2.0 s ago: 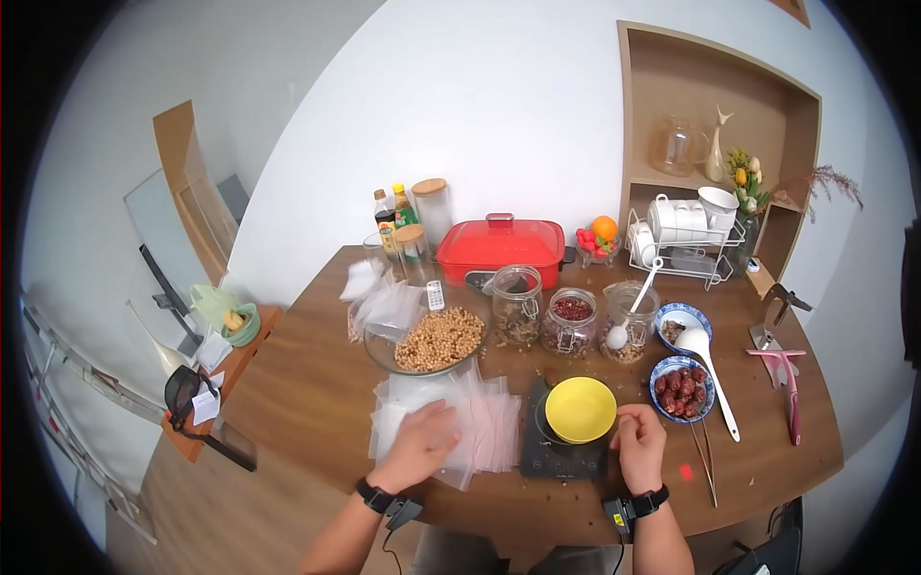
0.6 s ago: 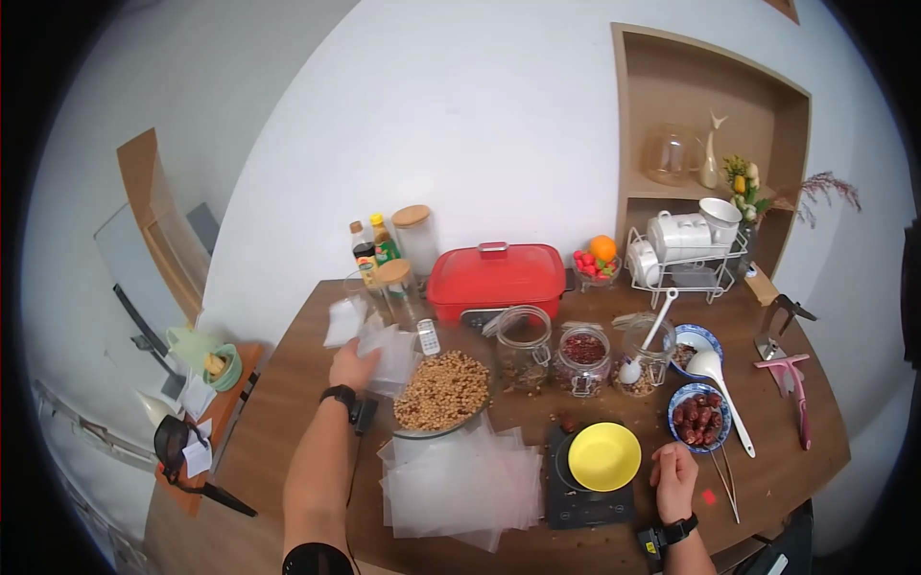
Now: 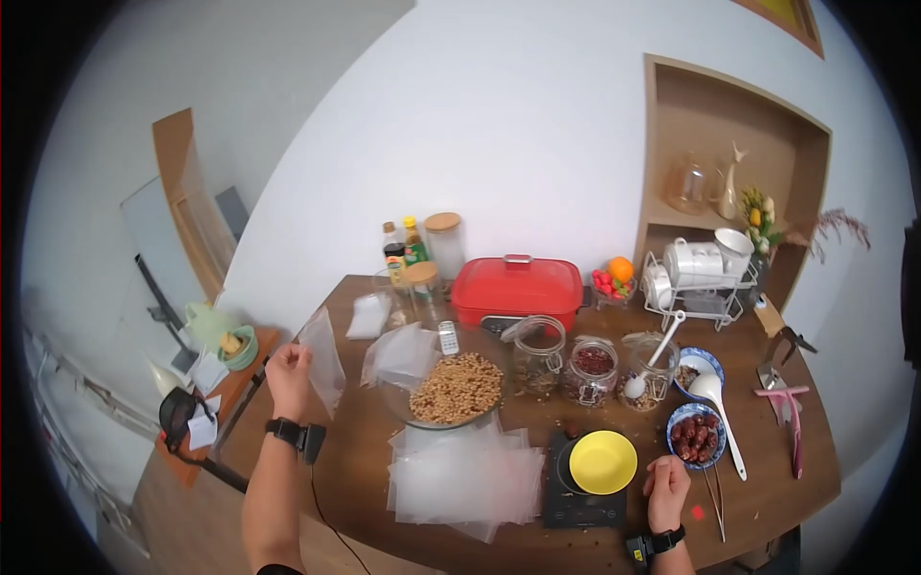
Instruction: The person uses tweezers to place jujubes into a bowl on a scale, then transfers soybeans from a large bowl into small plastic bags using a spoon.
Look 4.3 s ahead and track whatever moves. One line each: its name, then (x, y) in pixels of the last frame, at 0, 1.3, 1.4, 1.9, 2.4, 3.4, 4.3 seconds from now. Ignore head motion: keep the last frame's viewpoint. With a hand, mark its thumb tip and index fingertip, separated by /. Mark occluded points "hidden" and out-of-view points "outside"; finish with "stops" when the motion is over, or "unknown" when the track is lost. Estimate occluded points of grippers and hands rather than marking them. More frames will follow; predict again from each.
clear plastic zip bag: (321, 362) (449, 551) (445, 542) (495, 500) (405, 379) (411, 356) (401, 420)
left hand: (308, 352)/(306, 357) (402, 565)/(417, 533) (406, 571)/(434, 530) (445, 504)/(470, 502) (370, 368)/(386, 376) (389, 334)/(388, 345) (356, 412)/(372, 415)
right hand: (664, 457)/(652, 473) outside (511, 573)/(518, 569) (566, 523)/(559, 450) (680, 446)/(676, 437) (672, 454)/(665, 449) (674, 452)/(668, 448)

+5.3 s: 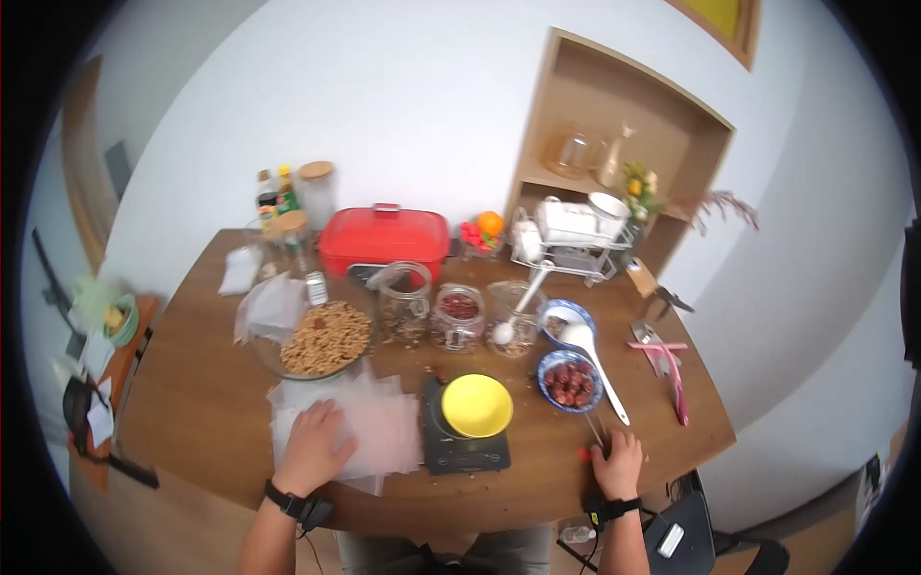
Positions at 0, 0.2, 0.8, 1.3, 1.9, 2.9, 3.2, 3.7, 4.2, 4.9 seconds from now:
long metal tweezers: (597, 431) (609, 427) (411, 359) (320, 327) (327, 317) (369, 333) (516, 367) (574, 397) (577, 402) (576, 405)
red jujube: (318, 323) (318, 323) (318, 323) (318, 323) (318, 323) (356, 317) (500, 345) (557, 375) hidden hidden
left hand: (351, 444)/(341, 413) (344, 402)/(339, 389) (380, 395)/(380, 393) stops
right hand: (596, 451)/(611, 433) (607, 442)/(613, 438) (433, 380)/(434, 366) (334, 335)/(345, 328) (341, 329)/(355, 326) (384, 352)/(395, 346) (527, 392)/(533, 388) (577, 413)/(583, 412) (579, 420)/(585, 421) (577, 422)/(585, 422)

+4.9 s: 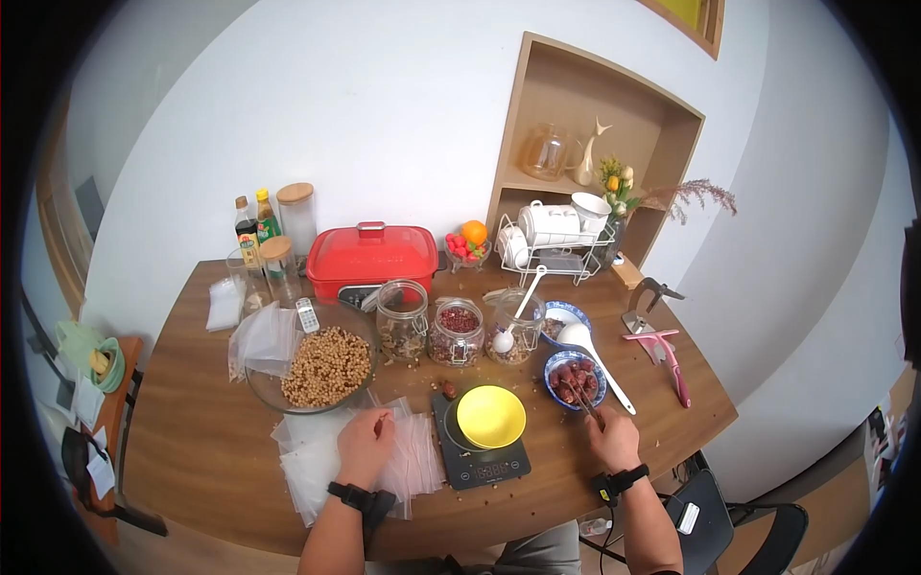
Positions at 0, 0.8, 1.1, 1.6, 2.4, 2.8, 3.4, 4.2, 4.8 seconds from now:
long metal tweezers: (586, 402) (585, 401) (586, 402) (587, 403) (589, 403) (594, 398) (592, 383) stops
right hand: (589, 419)/(595, 418) (588, 419)/(594, 418) (588, 420)/(595, 417) (589, 423)/(598, 418) (589, 424)/(598, 420) (596, 419)/(605, 416) (599, 398)/(607, 395) (607, 400)/(614, 399) (598, 394)/(607, 393)

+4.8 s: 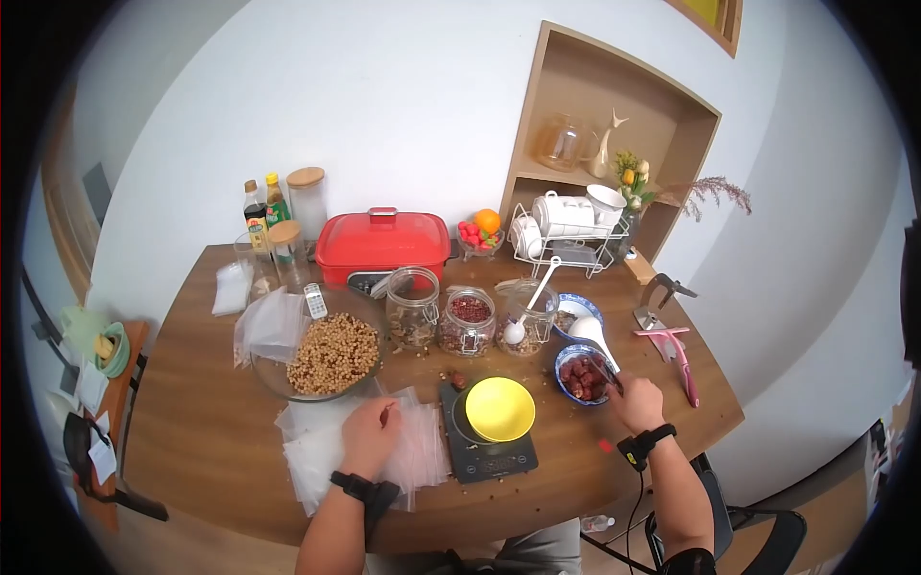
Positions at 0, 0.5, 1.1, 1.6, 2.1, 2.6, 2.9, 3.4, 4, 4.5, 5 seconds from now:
clear plastic zip bag: (273, 325) (273, 325) (273, 325) (273, 325) (273, 325) (274, 320) (228, 304) (283, 440) (384, 487) (346, 482) (282, 351)
long metal tweezers: (607, 372) (610, 394) (622, 409) (617, 421) (623, 435) stops
left hand: (395, 410)/(393, 405) (397, 410)/(395, 405) (396, 409)/(395, 404) (395, 410)/(394, 403) (269, 368)/(261, 358) (277, 334)/(257, 313) (214, 319)/(214, 324) (266, 456)/(267, 461) (370, 533)/(367, 516) (322, 507)/(338, 498) (259, 366)/(265, 374)
right hand: (608, 390)/(618, 389) (620, 413)/(627, 409) (623, 427)/(632, 424) (616, 439)/(629, 436) (632, 447)/(635, 441) (586, 471)/(587, 466) (586, 471)/(586, 467) (544, 465)/(542, 457) (427, 494)/(428, 488) (421, 478)/(392, 429) (587, 463)/(582, 454)

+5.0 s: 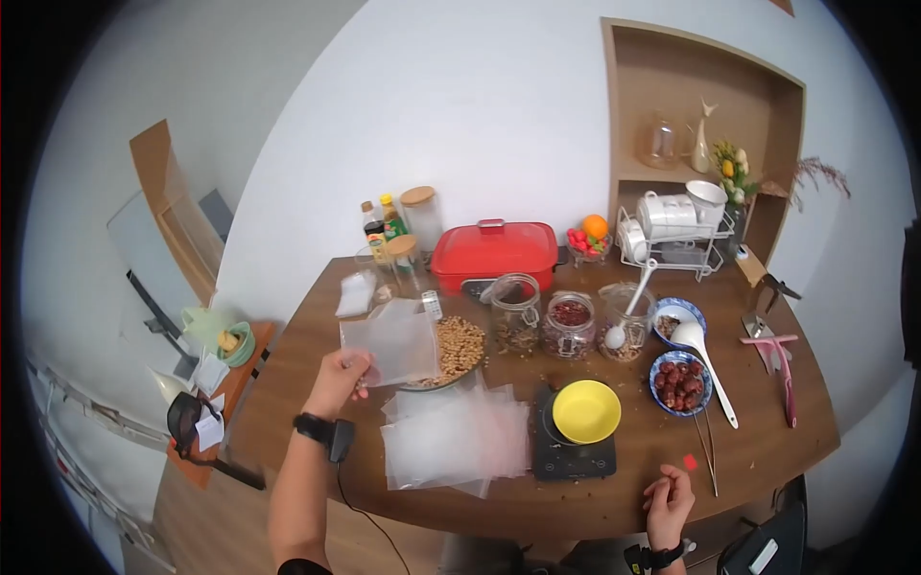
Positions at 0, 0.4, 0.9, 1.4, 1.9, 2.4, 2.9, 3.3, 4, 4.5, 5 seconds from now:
clear plastic zip bag: (391, 346) (415, 323) (408, 314) (399, 320) (400, 339) (384, 365) (437, 437) stops
left hand: (367, 356)/(372, 363) (399, 318)/(398, 325) (386, 309)/(383, 324) (380, 317)/(369, 333) (384, 366)/(375, 373) (363, 386)/(371, 390) (420, 427)/(413, 422) (466, 441)/(442, 407) (395, 372)/(384, 354) (470, 451)/(480, 446) (488, 488)/(499, 490)

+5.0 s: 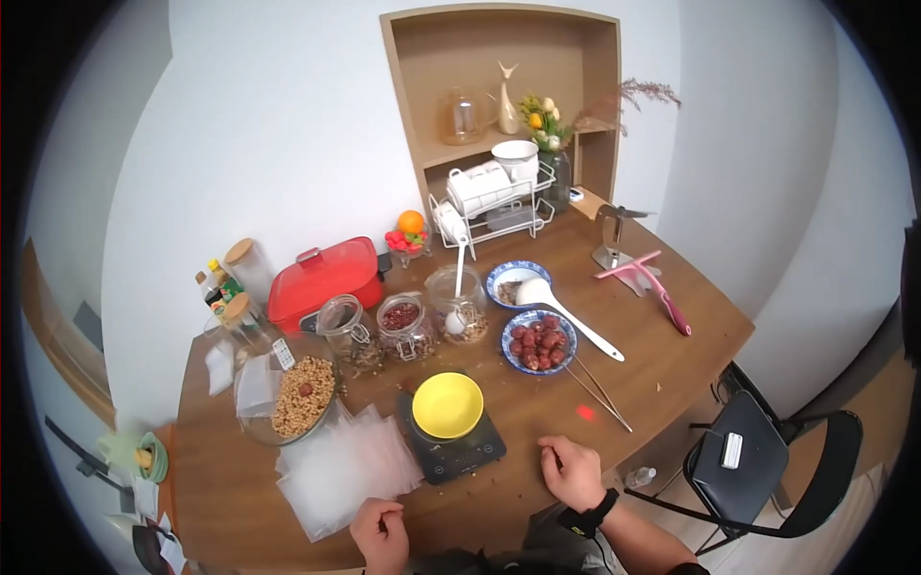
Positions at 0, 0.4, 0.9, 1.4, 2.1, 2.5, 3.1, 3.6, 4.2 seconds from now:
long metal tweezers: (600, 394) (600, 394) (595, 386) (616, 363) (402, 384) (410, 381) (547, 332) (476, 360) (315, 387)
red jujube: (410, 385) (410, 385) (410, 385) (410, 385) (410, 385) (412, 383) (526, 327) hidden hidden
left hand: (387, 510)/(397, 510) (381, 528)/(390, 526) (368, 499)/(374, 495) (350, 451)/(351, 450) (353, 451)/(358, 451) stops
right hand: (548, 448)/(544, 443) (566, 445)/(563, 435) (612, 419)/(626, 391) (618, 396)/(619, 397) (411, 391)/(427, 386) (417, 382)/(436, 380) (566, 344)/(582, 345) (494, 372)/(500, 365) (319, 394)/(329, 386)

